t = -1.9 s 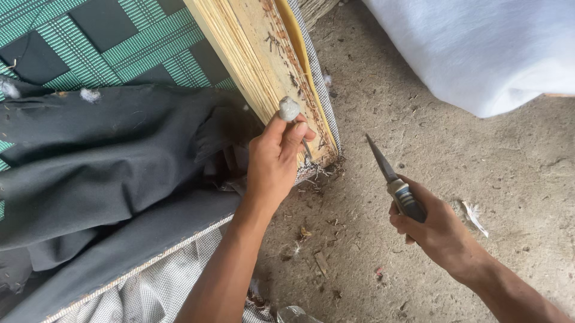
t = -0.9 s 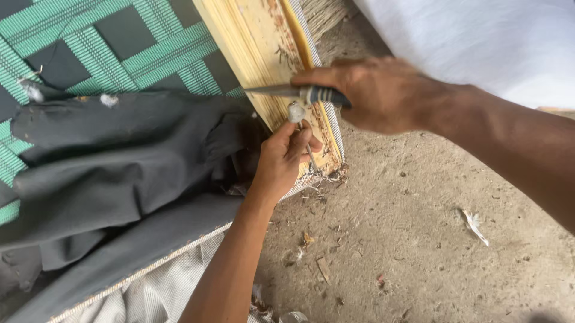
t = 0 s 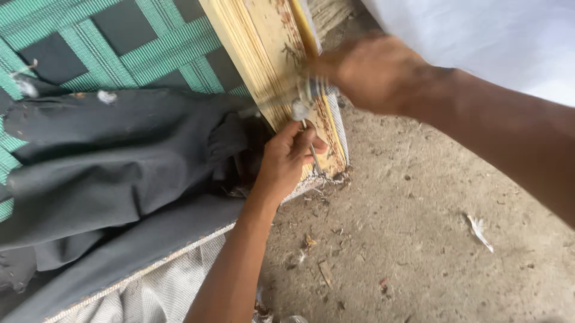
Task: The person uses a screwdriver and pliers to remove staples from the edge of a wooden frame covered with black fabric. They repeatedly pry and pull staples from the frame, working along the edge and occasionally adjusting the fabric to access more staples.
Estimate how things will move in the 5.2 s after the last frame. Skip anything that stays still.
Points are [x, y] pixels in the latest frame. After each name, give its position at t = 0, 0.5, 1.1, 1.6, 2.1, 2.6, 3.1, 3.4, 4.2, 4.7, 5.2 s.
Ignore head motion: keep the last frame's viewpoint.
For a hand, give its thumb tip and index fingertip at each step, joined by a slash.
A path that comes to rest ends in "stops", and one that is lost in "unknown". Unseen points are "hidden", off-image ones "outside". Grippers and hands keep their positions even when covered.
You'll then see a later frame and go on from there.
screwdriver with stubby white handle: [307, 134] [308, 135] [292, 171] [305, 144] [304, 143] [308, 142] [331, 156] [317, 143] [307, 139] [286, 156] [277, 163]
long-nose pliers with blue-grey handles: [308, 89] [310, 93] [425, 185] [398, 186] [364, 137] [311, 100] [377, 89] [382, 153] [313, 107] [393, 182] [385, 189]
left hand: [310, 130]/[317, 125] [311, 130]/[320, 131] [313, 171]/[316, 168] [311, 144]/[315, 135] [313, 143]/[315, 136] [316, 144]/[319, 132] [339, 163]/[346, 149] [324, 145]/[326, 137] [310, 136]/[316, 136] [290, 151]/[301, 157] [282, 157]/[292, 163]
right hand: [340, 54]/[308, 44] [341, 71]/[310, 71] [410, 212]/[408, 200] [386, 212]/[387, 200] [369, 178]/[370, 137] [349, 94]/[281, 75] [380, 129]/[378, 73] [385, 186]/[386, 142] [348, 124]/[286, 91] [394, 202]/[390, 195] [398, 197]/[387, 200]

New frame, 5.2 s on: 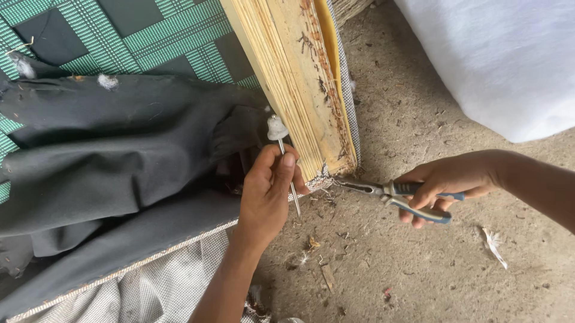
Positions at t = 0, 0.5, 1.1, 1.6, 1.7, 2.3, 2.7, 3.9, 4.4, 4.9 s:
screwdriver with stubby white handle: [285, 161] [297, 167] [297, 167] [291, 170] [292, 170] [305, 151] [299, 133] [273, 158] [280, 154] [293, 152]
long-nose pliers with blue-grey handles: [395, 194] [376, 156] [404, 195] [384, 163] [380, 160] [411, 234] [404, 231] [379, 155] [376, 161] [376, 233]
left hand: [291, 157]/[301, 163] [303, 161]/[311, 167] [303, 157]/[311, 167] [297, 161]/[306, 169] [299, 161]/[306, 170] [308, 149]/[313, 143] [302, 131]/[310, 131] [276, 152]/[284, 152] [284, 151]/[292, 149] [293, 148]/[301, 147]
right hand: [408, 204]/[396, 205] [391, 154]/[384, 147] [419, 215]/[419, 213] [398, 159]/[383, 149] [393, 153]/[373, 145] [425, 256]/[423, 255] [405, 255]/[415, 261] [390, 159]/[388, 150] [395, 152]/[372, 148] [382, 260]/[387, 258]

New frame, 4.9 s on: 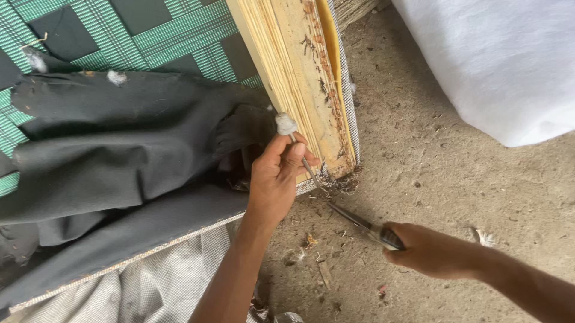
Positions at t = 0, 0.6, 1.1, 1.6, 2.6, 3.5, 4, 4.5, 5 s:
screwdriver with stubby white handle: [300, 151] [292, 148] [301, 149] [308, 140] [313, 129] [318, 133] [308, 206] [295, 134] [305, 133]
long-nose pliers with blue-grey handles: [377, 233] [393, 184] [379, 215] [396, 240] [363, 20] [323, 60] [398, 102] [389, 171] [338, 16]
left hand: [300, 147]/[308, 146] [295, 146]/[301, 144] [302, 147]/[309, 143] [312, 139]/[317, 135] [318, 128]/[320, 131] [323, 128]/[326, 131] [315, 198]/[323, 189] [302, 133]/[302, 131] [308, 132]/[313, 134]
right hand: [383, 259]/[387, 257] [416, 201]/[408, 199] [382, 236]/[384, 234] [391, 260]/[395, 262] [371, 59]/[354, 15] [346, 93]/[289, 50] [399, 152]/[401, 85] [394, 208]/[394, 159] [342, 71]/[330, 6]

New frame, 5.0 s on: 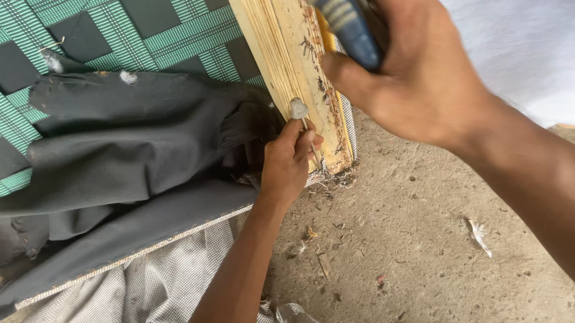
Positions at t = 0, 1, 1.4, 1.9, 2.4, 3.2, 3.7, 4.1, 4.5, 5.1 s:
screwdriver with stubby white handle: [307, 132] [310, 136] [356, 229] [305, 152] [305, 134] [315, 134] [315, 142] [350, 239] [314, 219] [304, 135]
long-nose pliers with blue-grey handles: [341, 18] [308, 100] [362, 99] [418, 188] [383, 171] [327, 94] [325, 86] [406, 158] [405, 211] [392, 222]
left hand: [310, 130]/[315, 133] [314, 132]/[318, 133] [350, 213]/[355, 214] [310, 150]/[310, 146] [311, 133]/[315, 133] [318, 131]/[320, 131] [316, 143]/[317, 143] [344, 225]/[349, 224] [321, 214]/[324, 207] [312, 133]/[316, 131]
right hand: [345, 70]/[334, 9] [346, 90]/[318, 75] [376, 138]/[375, 124] [410, 225]/[418, 217] [382, 208]/[388, 199] [367, 86]/[342, 70] [358, 107]/[337, 99] [400, 194]/[400, 177] [399, 240]/[396, 226] [396, 252]/[387, 243]

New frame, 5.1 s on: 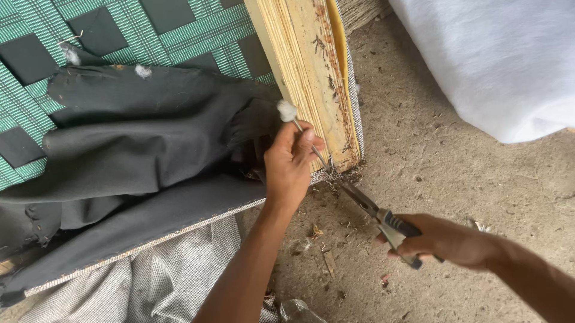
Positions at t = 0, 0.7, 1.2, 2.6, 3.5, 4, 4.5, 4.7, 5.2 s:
screwdriver with stubby white handle: [303, 134] [260, 138] [267, 149] [275, 149] [283, 149] [282, 148] stops
long-nose pliers with blue-grey handles: [388, 223] [377, 151] [373, 165] [368, 147] [366, 148] [387, 180] [377, 176] [376, 174] [361, 151]
left hand: [311, 132]/[315, 130] [269, 139]/[274, 137] [275, 147]/[280, 147] [282, 149]/[288, 149] [290, 146]/[295, 146] [291, 148]/[297, 148] [288, 149]/[296, 151] [290, 148]/[296, 148] [287, 146]/[293, 145]
right hand: [391, 252]/[382, 243] [403, 163]/[399, 159] [401, 175]/[407, 171] [397, 153]/[402, 145] [378, 134]/[361, 131] [407, 195]/[414, 195] [389, 184]/[391, 194] [383, 189]/[396, 193] [377, 133]/[360, 130]

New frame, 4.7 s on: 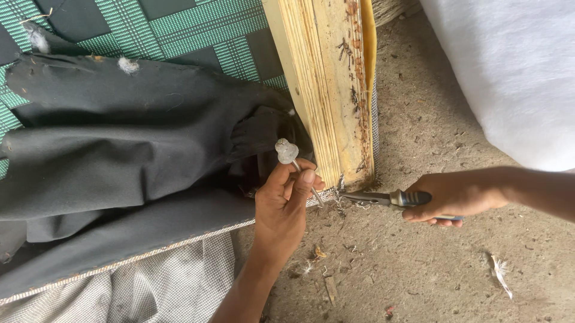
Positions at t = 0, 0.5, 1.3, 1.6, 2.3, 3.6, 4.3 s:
screwdriver with stubby white handle: [299, 171] [297, 169] [328, 168] [335, 162] [319, 149] [324, 137] [329, 139]
long-nose pliers with blue-grey handles: [400, 199] [384, 171] [407, 297] [409, 294] [367, 255] [383, 250] [358, 286]
left hand: [310, 174]/[316, 172] [307, 171]/[314, 168] [337, 170]/[341, 168] [343, 167]/[346, 165] [328, 156]/[324, 163] [334, 151]/[306, 138] [336, 151]/[310, 137]
right hand: [408, 218]/[421, 223] [403, 152]/[385, 148] [410, 322]/[409, 311] [402, 321]/[406, 317] [370, 264]/[337, 260] [376, 276]/[380, 284] [349, 315]/[347, 318]

